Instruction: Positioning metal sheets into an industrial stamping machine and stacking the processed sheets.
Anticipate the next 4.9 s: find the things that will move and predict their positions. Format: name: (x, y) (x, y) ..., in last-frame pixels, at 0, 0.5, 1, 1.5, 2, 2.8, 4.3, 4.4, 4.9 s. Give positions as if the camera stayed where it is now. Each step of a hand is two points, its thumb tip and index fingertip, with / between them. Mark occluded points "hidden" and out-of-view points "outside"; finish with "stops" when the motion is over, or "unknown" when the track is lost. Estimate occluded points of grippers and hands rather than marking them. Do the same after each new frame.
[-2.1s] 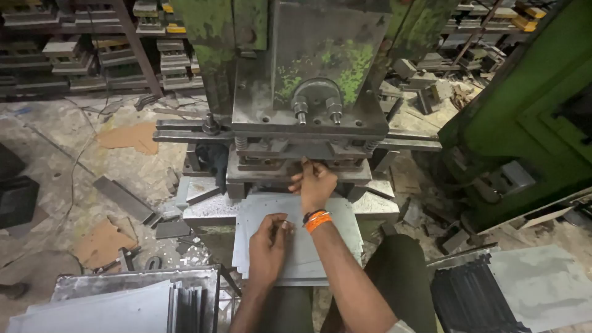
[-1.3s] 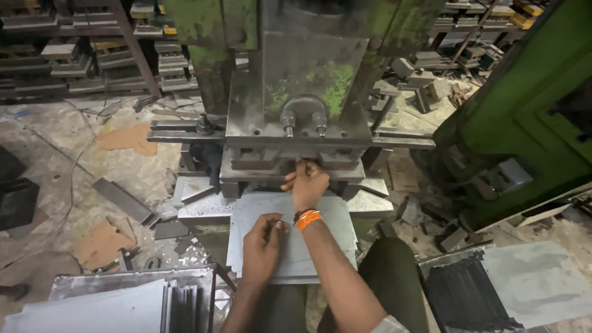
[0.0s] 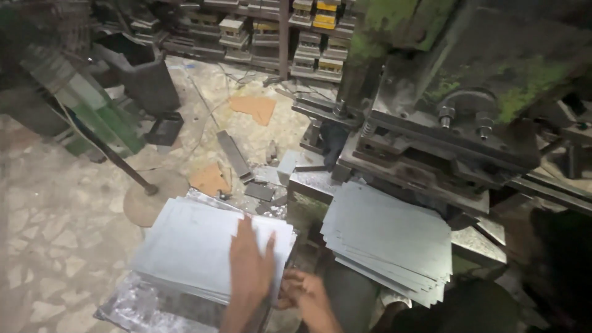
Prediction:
grey metal sheet: (213, 247) (230, 252) (342, 241) (427, 199) (422, 168) (428, 158) (423, 178) (413, 196) (389, 228)
left hand: (273, 239)/(248, 218) (184, 227)/(172, 218) (288, 243)/(280, 217) (356, 181)/(365, 175) (341, 194)/(359, 197) (381, 217)/(384, 214) (349, 190)/(348, 188) (340, 183)/(338, 179) (356, 217)/(327, 200)
right hand: (286, 286)/(281, 277) (264, 275)/(271, 274) (407, 262)/(396, 256) (409, 224)/(402, 229) (413, 172)/(403, 175) (421, 170)/(410, 179) (422, 202)/(416, 208) (407, 230)/(400, 229) (435, 252)/(462, 264)

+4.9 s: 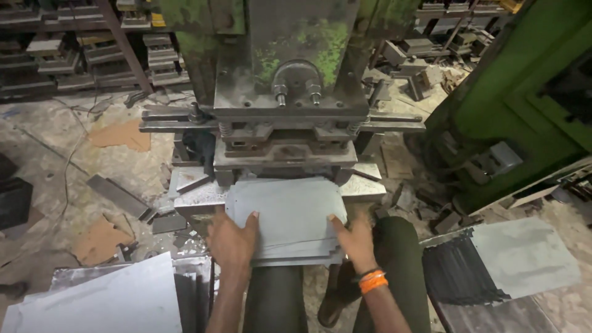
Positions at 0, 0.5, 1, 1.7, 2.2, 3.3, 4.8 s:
grey metal sheet: (286, 213) (288, 214) (292, 213) (323, 220) (322, 209) (290, 210) (299, 225)
bunch of notched metal sheets: (286, 217) (293, 215) (297, 214) (326, 221) (327, 213) (291, 210) (301, 226)
left hand: (257, 216)/(224, 212) (262, 224)/(225, 213) (274, 222)/(229, 209) (297, 221)/(264, 198) (279, 207)/(261, 194) (258, 213)/(239, 194) (254, 226)/(245, 214)
right hand: (332, 214)/(357, 212) (337, 209)/(337, 208) (332, 212)/(343, 216) (358, 229)/(361, 231) (356, 210)/(364, 207) (331, 216)/(348, 191) (346, 225)/(345, 210)

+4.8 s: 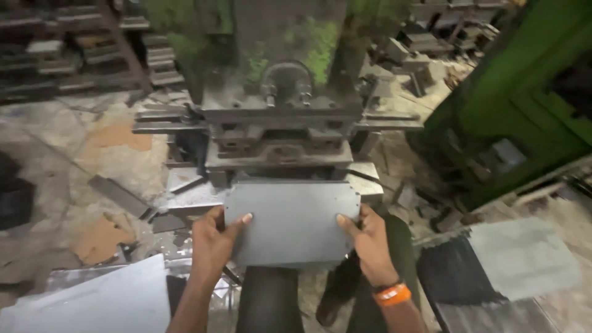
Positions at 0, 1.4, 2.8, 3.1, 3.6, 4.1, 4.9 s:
grey metal sheet: (291, 222) (515, 269) (503, 257) (498, 257) (516, 258) stops
bunch of notched metal sheets: (291, 223) (515, 270) (503, 258) (498, 258) (516, 258) stops
bunch of notched metal sheets: (274, 197) (274, 197) (274, 197) (274, 197) (274, 197) (270, 221) (300, 230)
left hand: (247, 222)/(239, 211) (475, 279)/(442, 247) (462, 234)/(456, 223) (464, 234)/(456, 217) (271, 215)/(270, 201) (238, 224)/(207, 213) (275, 224)/(243, 200)
right hand: (340, 222)/(340, 208) (571, 249)/(579, 250) (564, 280)/(570, 290) (556, 280)/(564, 293) (341, 243)/(342, 230) (316, 220)/(325, 216) (349, 232)/(348, 239)

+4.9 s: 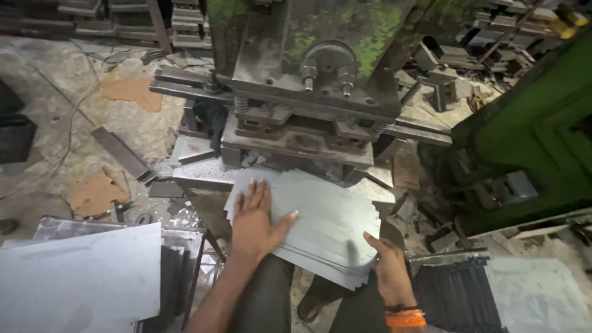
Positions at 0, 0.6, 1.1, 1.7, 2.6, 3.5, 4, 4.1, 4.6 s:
bunch of notched metal sheets: (319, 225) (333, 218) (328, 208) (299, 193) (296, 200) (359, 247) outside outside (519, 300)
left hand: (293, 214)/(264, 182) (286, 199)/(271, 182) (274, 192)/(264, 178) (244, 196)/(236, 176) (248, 206)/(234, 178) (302, 250)/(299, 242) outside/(545, 326) outside outside/(489, 328)
right hand: (368, 237)/(364, 243) (372, 233)/(377, 220) (372, 219)/(378, 207) (340, 204)/(356, 178) (331, 206)/(346, 189) (408, 249)/(403, 238) outside outside (544, 298)/(558, 304)

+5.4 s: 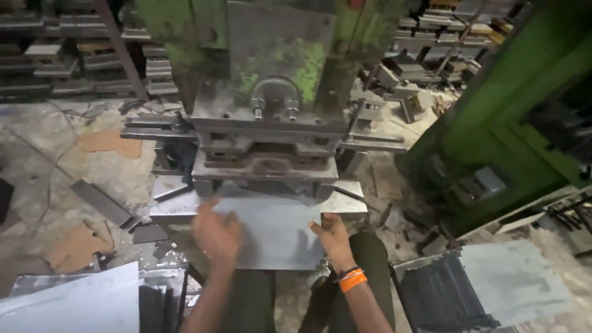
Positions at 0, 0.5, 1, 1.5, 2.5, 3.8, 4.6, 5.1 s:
bunch of notched metal sheets: (273, 231) (264, 221) (263, 242) (264, 227) (259, 188) (267, 199) (549, 290) (496, 284)
left hand: (232, 217)/(216, 202) (223, 218)/(212, 218) (220, 231)/(218, 238) (226, 240)/(223, 230) (224, 198)/(212, 185) (227, 206)/(216, 203) (482, 287)/(483, 279) (478, 322)/(450, 296)
right hand: (309, 223)/(321, 216) (316, 223)/(319, 229) (311, 236)/(320, 249) (315, 234)/(315, 221) (303, 197)/(309, 186) (299, 205)/(310, 200) outside (520, 274)/(534, 294)

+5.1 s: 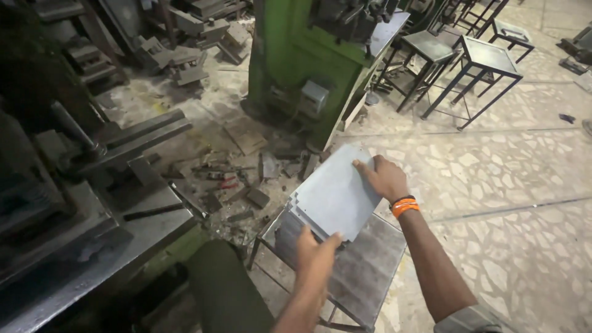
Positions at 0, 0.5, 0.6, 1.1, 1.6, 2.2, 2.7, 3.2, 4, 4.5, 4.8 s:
bunch of notched metal sheets: (339, 193) (345, 189) (350, 180) stops
grey metal sheet: outside outside outside outside outside outside outside outside outside (42, 280) (57, 232)
left hand: (339, 240)/(316, 228) (340, 215)/(326, 212) (326, 214)/(300, 212) (107, 309)/(73, 308) (106, 278)/(70, 278) (119, 267)/(119, 278) (74, 323)/(66, 309) outside outside outside (145, 326)/(146, 310)
right hand: (358, 164)/(376, 169) (361, 158)/(373, 154) (327, 160)/(335, 148) (152, 287)/(144, 274) (122, 255)/(144, 228) (145, 246)/(157, 238) (101, 311)/(89, 291) outside (186, 297)/(172, 276) (99, 271)/(103, 273) (85, 227)/(79, 232)

